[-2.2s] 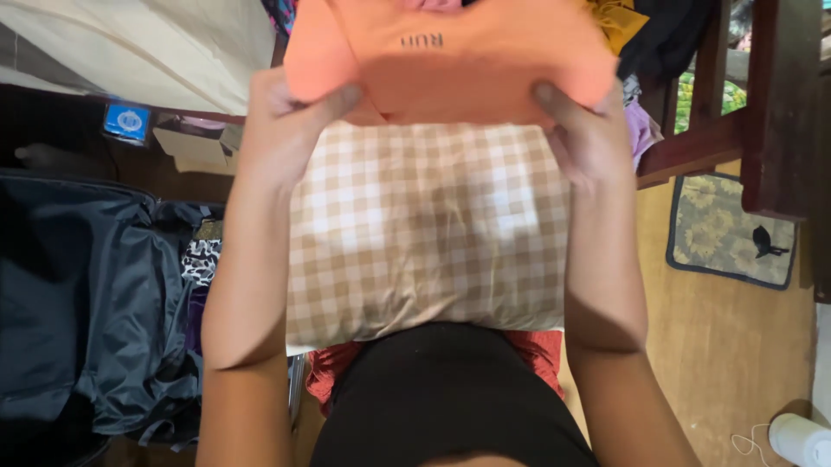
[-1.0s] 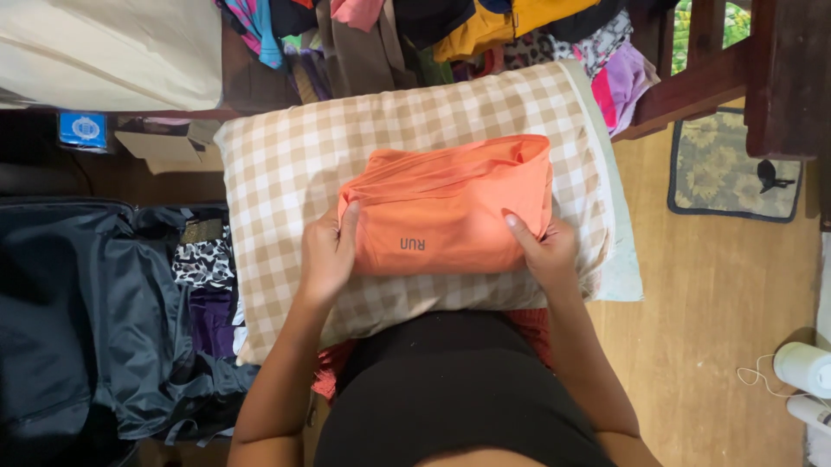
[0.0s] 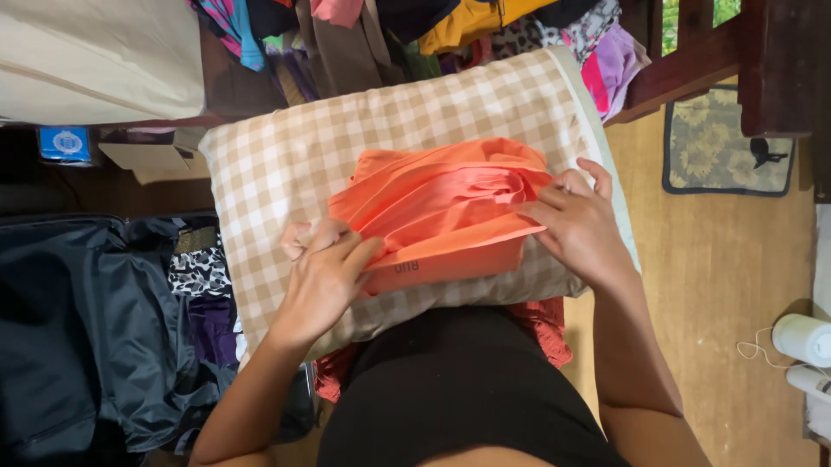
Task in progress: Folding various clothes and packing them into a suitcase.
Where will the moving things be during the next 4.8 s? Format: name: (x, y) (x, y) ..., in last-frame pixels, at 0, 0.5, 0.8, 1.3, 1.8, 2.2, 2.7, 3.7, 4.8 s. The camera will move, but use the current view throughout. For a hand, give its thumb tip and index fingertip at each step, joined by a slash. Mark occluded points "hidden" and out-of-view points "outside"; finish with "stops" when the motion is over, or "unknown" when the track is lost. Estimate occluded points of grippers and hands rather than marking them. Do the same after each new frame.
orange RUN shirt: (441, 214) (440, 215) (438, 207) (431, 201) (439, 205) (386, 199) (349, 218) (370, 207) (441, 281)
left hand: (372, 268)/(375, 241) (369, 250)/(357, 252) (364, 216)/(345, 210) (435, 242)/(429, 199) (435, 237)/(422, 191) (417, 284)/(415, 267) (326, 253)/(326, 235) (375, 209)/(359, 227) (416, 319)/(427, 309)
right hand: (535, 235)/(524, 216) (513, 215)/(540, 197) (496, 178)/(530, 154) (439, 237)/(437, 199) (484, 239)/(542, 182) (402, 255)/(434, 189) (372, 307)/(335, 263) (362, 308)/(426, 215) (501, 328)/(459, 328)

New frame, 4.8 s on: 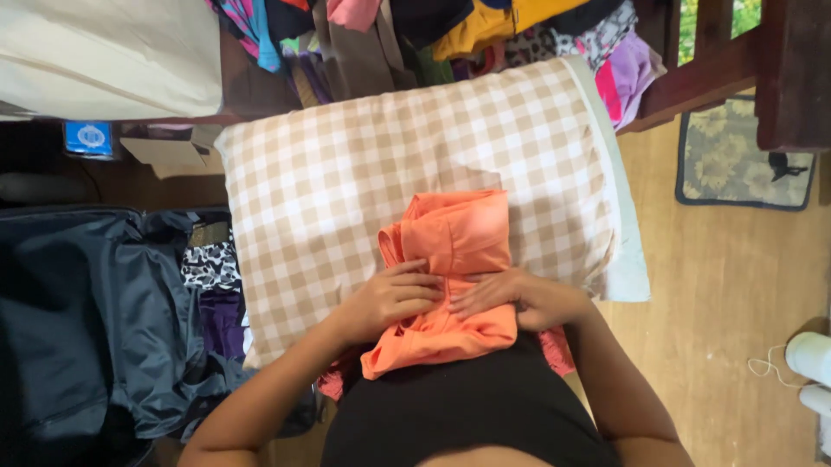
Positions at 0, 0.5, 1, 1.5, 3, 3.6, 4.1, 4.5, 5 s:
orange RUN shirt: (445, 275) (443, 225) (431, 218) (224, 243) (226, 337) (222, 350) (213, 344) stops
left hand: (419, 312)/(430, 303) (396, 220)/(395, 205) (309, 211)/(305, 200) (217, 293)/(233, 254) (233, 361)/(236, 363) (221, 338)/(222, 335) (269, 284)/(269, 279) (235, 240)/(241, 225) (341, 100)/(346, 83)
right hand: (503, 324)/(462, 322) (495, 228)/(502, 230) (466, 216)/(456, 188) (270, 275)/(263, 243) (263, 311)/(258, 298) (264, 312)/(260, 298) (265, 304)/(264, 291) (247, 289)/(243, 280) (454, 61)/(480, 39)

